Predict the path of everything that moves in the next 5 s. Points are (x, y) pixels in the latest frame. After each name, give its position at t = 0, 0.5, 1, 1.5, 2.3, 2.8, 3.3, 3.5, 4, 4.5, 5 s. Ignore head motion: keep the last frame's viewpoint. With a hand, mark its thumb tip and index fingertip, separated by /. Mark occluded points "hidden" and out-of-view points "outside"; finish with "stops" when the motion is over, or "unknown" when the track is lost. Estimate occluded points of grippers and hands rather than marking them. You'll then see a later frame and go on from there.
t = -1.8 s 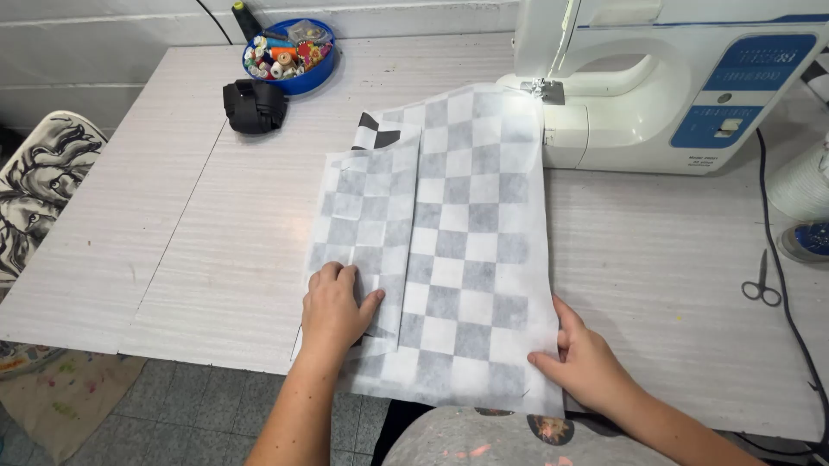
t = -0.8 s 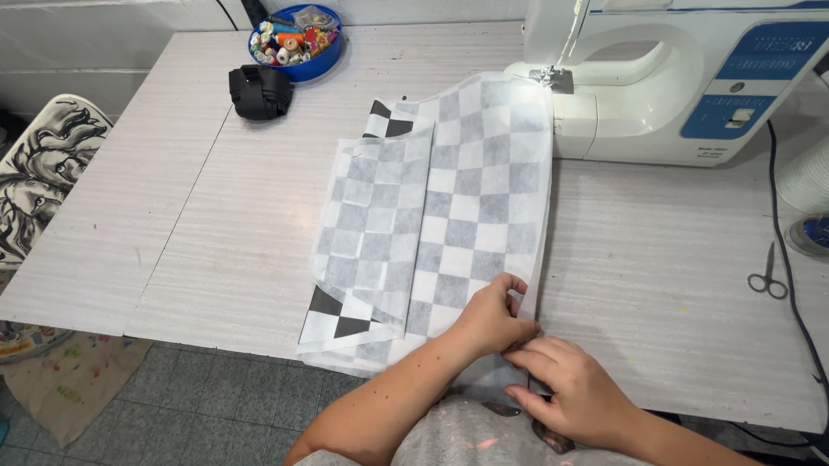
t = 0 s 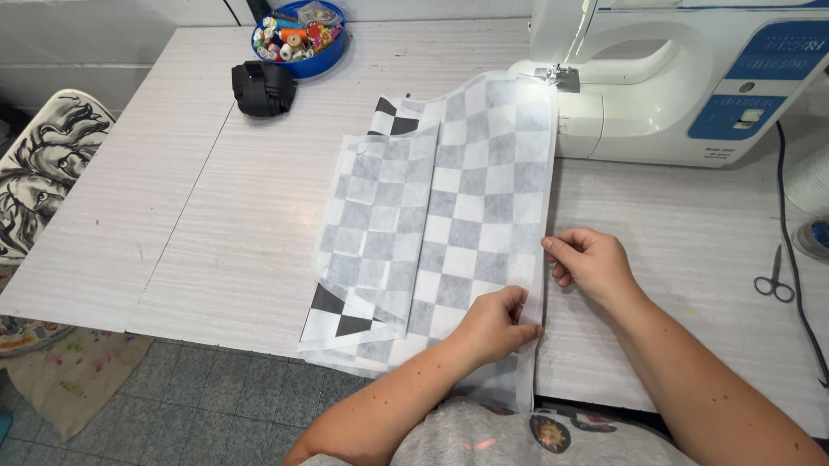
left hand: (532, 329)/(527, 312) (534, 334)/(525, 312) (534, 353)/(528, 317) (538, 196)/(527, 176) (560, 153)/(556, 111) (557, 154)/(557, 111) (556, 155)/(557, 111) (556, 154)/(556, 111) (557, 152)/(555, 110) (555, 148)/(555, 107) (555, 144)/(550, 111)
right hand: (547, 242)/(548, 246) (534, 250)/(542, 259) (536, 255)/(541, 263) (536, 258)/(543, 266) (540, 258)/(546, 268) (538, 258)/(544, 267) (537, 257)/(542, 267) (536, 258)/(542, 267) (538, 256)/(542, 264) (535, 251)/(540, 261) (537, 247)/(539, 256)

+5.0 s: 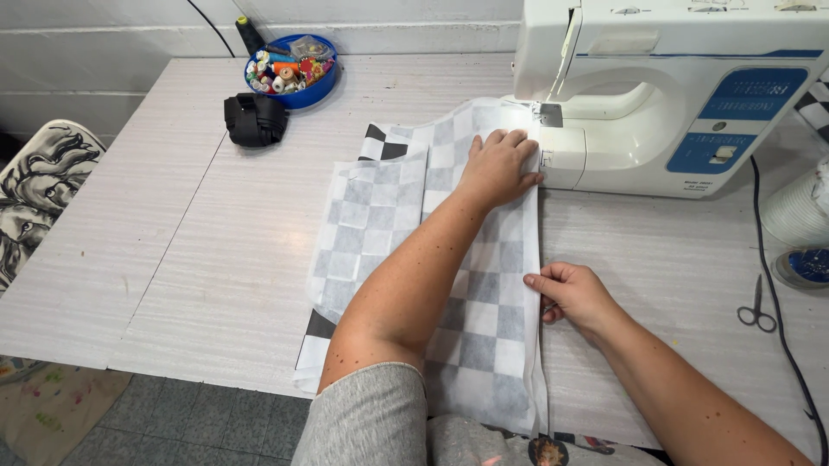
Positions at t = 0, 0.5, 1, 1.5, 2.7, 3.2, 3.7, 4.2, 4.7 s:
checkered fabric with white lining: (430, 260) (431, 256) (431, 250) (431, 246) (430, 237) (432, 233) (433, 230) (434, 226) (435, 223)
left hand: (540, 178)/(535, 146) (539, 173)/(540, 145) (539, 167)/(538, 144) (534, 166)/(537, 141) (528, 166)/(537, 143) (527, 163)/(534, 147) stops
right hand: (525, 279)/(528, 287) (526, 274)/(530, 282) (526, 269)/(530, 275) (525, 265)/(528, 271) (526, 254)/(528, 260) (525, 248)/(529, 254) (524, 244)/(527, 250) (524, 239)/(528, 245) (524, 234)/(528, 242)

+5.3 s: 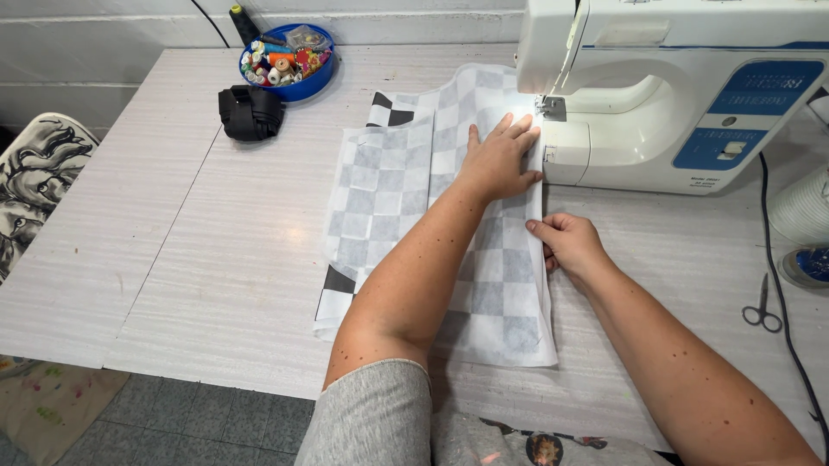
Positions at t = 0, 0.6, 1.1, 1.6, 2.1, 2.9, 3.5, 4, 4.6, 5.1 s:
checkered fabric with white lining: (438, 215) (440, 210) (440, 206) (440, 203) (441, 201) (441, 196) (444, 193) (445, 189) stops
left hand: (541, 175)/(540, 130) (533, 170)/(536, 124) (534, 164)/(532, 159) (532, 164)/(536, 155) (533, 162)/(537, 152) (531, 154)/(536, 144) (538, 154)/(538, 137) (540, 156)/(535, 124) (532, 158)/(534, 153) (531, 161)/(535, 149)
right hand: (526, 224)/(531, 232) (526, 218)/(530, 225) (525, 212)/(530, 218) (525, 209)/(530, 216) (527, 201)/(533, 208) (528, 193)/(533, 201) (529, 187)/(535, 196) (529, 182)/(535, 190) (527, 178)/(531, 186) (528, 172)/(533, 180)

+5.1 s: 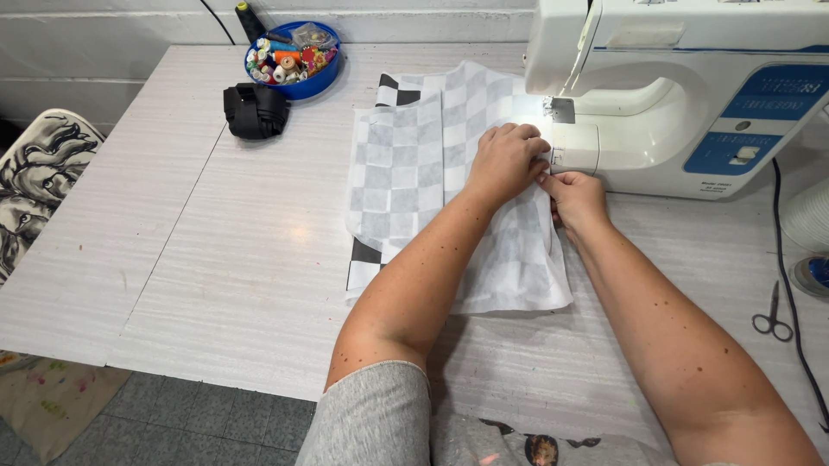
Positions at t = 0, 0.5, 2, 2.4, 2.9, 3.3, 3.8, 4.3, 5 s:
checkered fabric with white lining: (452, 185) (454, 182) (461, 177) (463, 174) (464, 171) (464, 169) (465, 166) stops
left hand: (540, 164)/(545, 152) (541, 162)/(546, 147) (547, 148)/(545, 140) (548, 144)/(538, 136) (548, 141)/(535, 136) (547, 138)/(534, 133) (548, 135)/(536, 129) (545, 132)/(536, 119) (543, 129)/(532, 119)
right hand: (537, 175)/(542, 183) (542, 171)/(547, 175) (551, 262)/(551, 267) (552, 255)/(552, 254) (551, 254)/(550, 250) (551, 253)/(550, 250) (553, 249)/(552, 244) (552, 246)/(554, 240) (550, 245)/(552, 237)

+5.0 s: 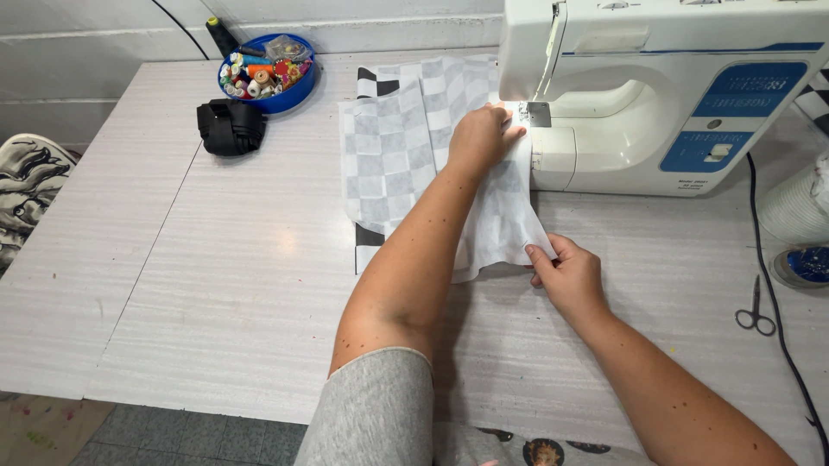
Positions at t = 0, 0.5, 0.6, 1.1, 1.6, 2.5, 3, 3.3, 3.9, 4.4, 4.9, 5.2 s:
left hand: (520, 132)/(508, 121) (542, 224)/(515, 201) (541, 229)/(514, 206) (520, 237)/(512, 214) (527, 234)/(512, 209) (524, 230)/(515, 206) (527, 235)/(513, 206) (527, 233)/(513, 204) (528, 233)/(514, 207) (527, 233)/(514, 208) (521, 242)/(510, 212) (526, 241)/(515, 212)
right hand: (532, 247)/(534, 239) (531, 254)/(537, 239) (526, 257)/(528, 245) (537, 254)/(539, 237) (533, 251)/(536, 243) (737, 217)/(744, 201) unknown

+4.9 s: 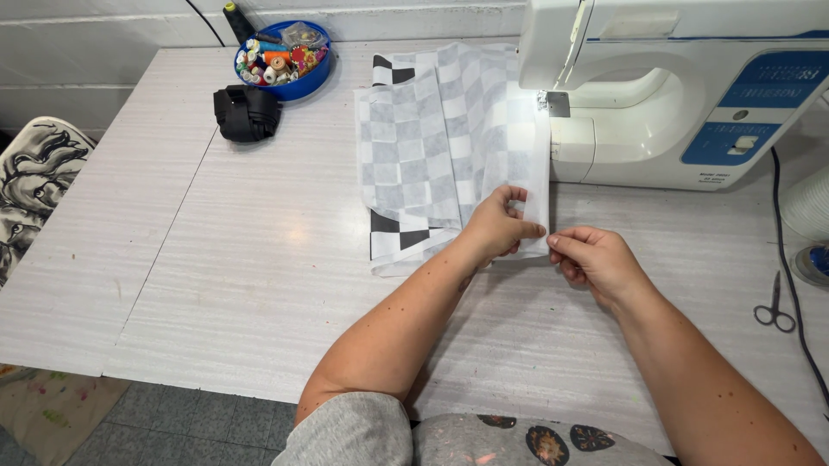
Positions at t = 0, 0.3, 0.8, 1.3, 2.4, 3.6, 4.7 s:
left hand: (538, 233)/(527, 203) (543, 231)/(532, 203) (543, 227)/(529, 202) (534, 179)/(531, 163) (541, 178)/(548, 143) stops

